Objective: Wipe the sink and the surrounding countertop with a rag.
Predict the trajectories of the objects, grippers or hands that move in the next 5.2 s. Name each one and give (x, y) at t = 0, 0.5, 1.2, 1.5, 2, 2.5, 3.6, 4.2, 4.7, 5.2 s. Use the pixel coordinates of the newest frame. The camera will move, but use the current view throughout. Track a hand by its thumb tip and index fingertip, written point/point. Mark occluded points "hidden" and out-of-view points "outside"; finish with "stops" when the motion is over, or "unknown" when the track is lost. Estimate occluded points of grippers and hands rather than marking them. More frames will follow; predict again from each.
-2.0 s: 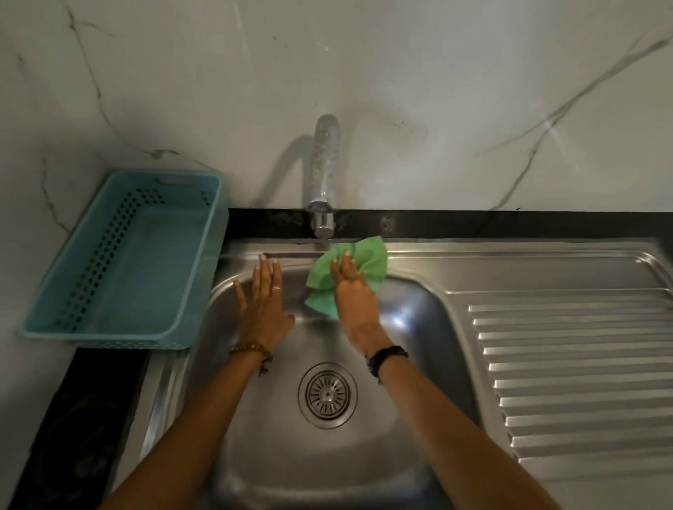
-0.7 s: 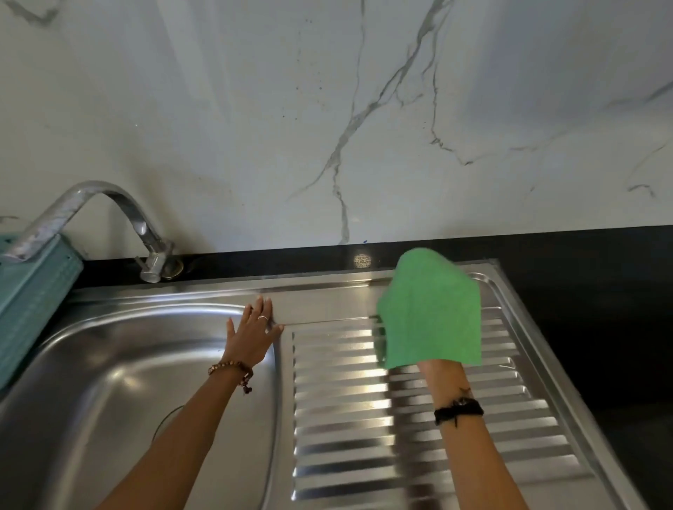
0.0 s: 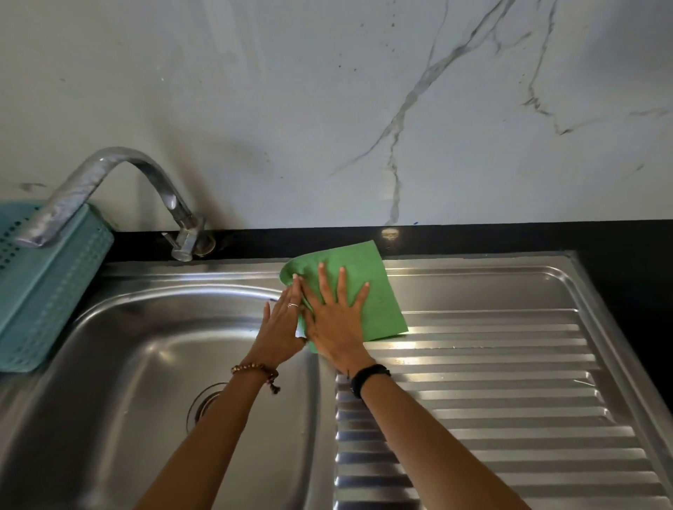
green rag: (345, 294) (525, 306) (501, 300) (548, 297) (562, 317) (587, 361) (369, 331) (412, 356) (580, 354) (585, 376)
left hand: (308, 335)/(293, 274) (393, 346)/(370, 282) (438, 343)/(404, 282) (528, 374)/(488, 309) (521, 376)/(486, 309) (518, 371)/(484, 308) (369, 423)/(313, 374) (440, 469)/(369, 404) (554, 487)/(502, 411) (468, 502)/(403, 416)
right hand: (302, 306)/(301, 274) (494, 300)/(502, 275) (470, 300)/(468, 273) (531, 295)/(540, 271) (529, 313)/(556, 288) (560, 365)/(562, 332) (329, 341)/(339, 304) (378, 376)/(375, 336) (555, 361)/(556, 325) (547, 369)/(553, 348)

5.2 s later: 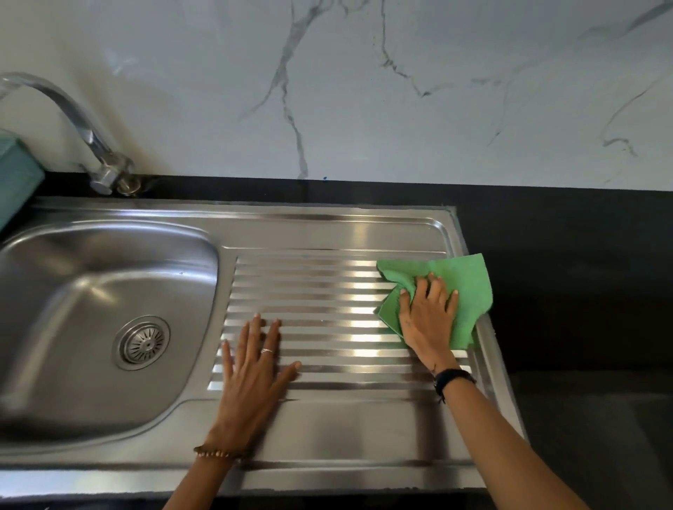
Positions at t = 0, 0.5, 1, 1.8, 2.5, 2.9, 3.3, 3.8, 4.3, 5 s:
green rag: (435, 299) (245, 296) (317, 316) (446, 339) (240, 327) (361, 348) (453, 388) (373, 359) (241, 362) (451, 392)
left hand: (296, 365)/(270, 315) (232, 380)/(170, 340) (294, 392)/(248, 328) (303, 399)/(261, 337) (245, 413)/(170, 361) (320, 420)/(274, 353) (349, 433)/(313, 370) (250, 421)/(200, 369) (246, 440)/(176, 376) (316, 457)/(279, 380)
right hand: (405, 292)/(418, 279) (202, 306)/(213, 274) (286, 325)/(288, 295) (411, 331)/(424, 305) (189, 355)/(197, 317) (326, 356)/(329, 321) (428, 386)/(442, 352) (329, 356)/(344, 325) (202, 392)/(196, 352) (416, 389)/(431, 352)

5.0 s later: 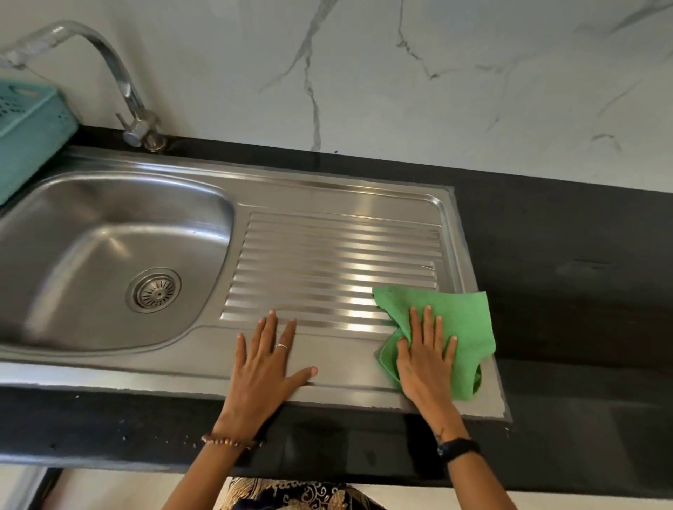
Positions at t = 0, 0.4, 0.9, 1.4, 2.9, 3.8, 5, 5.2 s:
green rag: (436, 336) (280, 305) (403, 332) (434, 354) (110, 356) outside (32, 251) (60, 213)
left hand: (315, 368)/(286, 310) (243, 372)/(184, 314) (337, 399)/(320, 331) (322, 398)/(301, 332) outside/(4, 324) outside outside outside
right hand: (405, 333)/(421, 302) (242, 322)/(245, 286) (376, 342)/(376, 305) (415, 372)/(411, 334) (107, 387)/(59, 370) outside (30, 229)/(18, 233) (55, 194)/(45, 194)

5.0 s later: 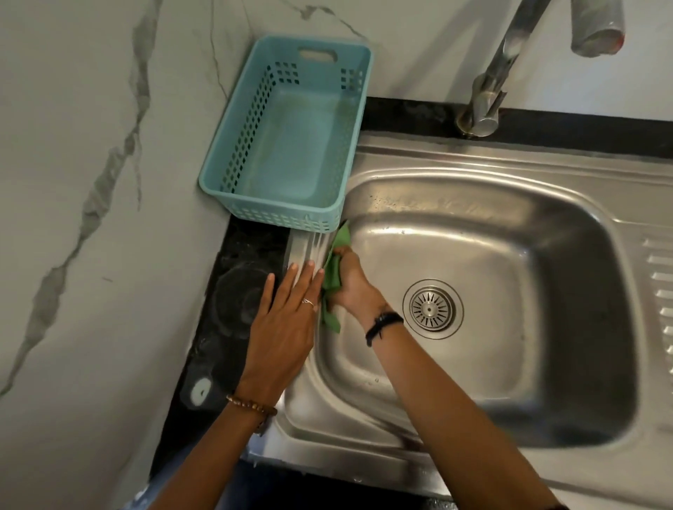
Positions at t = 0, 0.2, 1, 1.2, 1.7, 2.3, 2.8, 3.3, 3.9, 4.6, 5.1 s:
green rag: (333, 273) (348, 222) (360, 200) (411, 196) (516, 213) (534, 227) (550, 170) (547, 235) (568, 376) (538, 401) (424, 401)
left hand: (310, 307)/(313, 274) (314, 294)/(329, 263) (345, 284)/(349, 238) (382, 258)/(392, 209) (388, 213)/(381, 159) (381, 223)/(382, 163) (470, 320)/(451, 260) (564, 477)/(535, 427) (559, 471)/(516, 392) (474, 461)/(439, 383) (350, 367)/(331, 319)
right hand: (331, 248)/(311, 249) (348, 200)/(325, 196) (381, 181)/(376, 172) (439, 186)/(434, 168) (529, 207)/(533, 192) (551, 226)/(544, 212) (572, 222)/(550, 168) (534, 251)/(537, 263) (567, 374)/(568, 360) (522, 419)/(522, 395) (398, 402)/(410, 397)

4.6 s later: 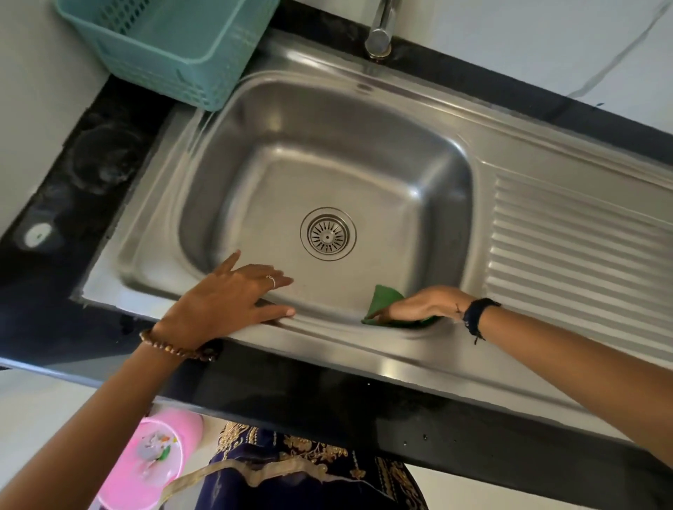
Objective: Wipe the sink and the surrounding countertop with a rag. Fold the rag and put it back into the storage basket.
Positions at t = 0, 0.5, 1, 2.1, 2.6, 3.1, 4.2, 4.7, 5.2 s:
green rag: (391, 309) (287, 293) (220, 176) (312, 181) (302, 188) (328, 99) (299, 163) (312, 194) outside
left hand: (294, 315)/(297, 271) (207, 236)/(203, 199) (188, 183)/(190, 151) (247, 67)/(286, 101) (171, 72)/(274, 128) (242, 125)/(277, 72) (211, 127)/(276, 141) (275, 194)/(275, 129) outside
right hand: (370, 317)/(384, 309) (256, 284)/(281, 296) (231, 141)/(207, 139) (531, 161)/(405, 147) (481, 159)/(382, 159) (419, 140)/(410, 94) (327, 171)/(321, 114) (327, 220)/(357, 126) outside

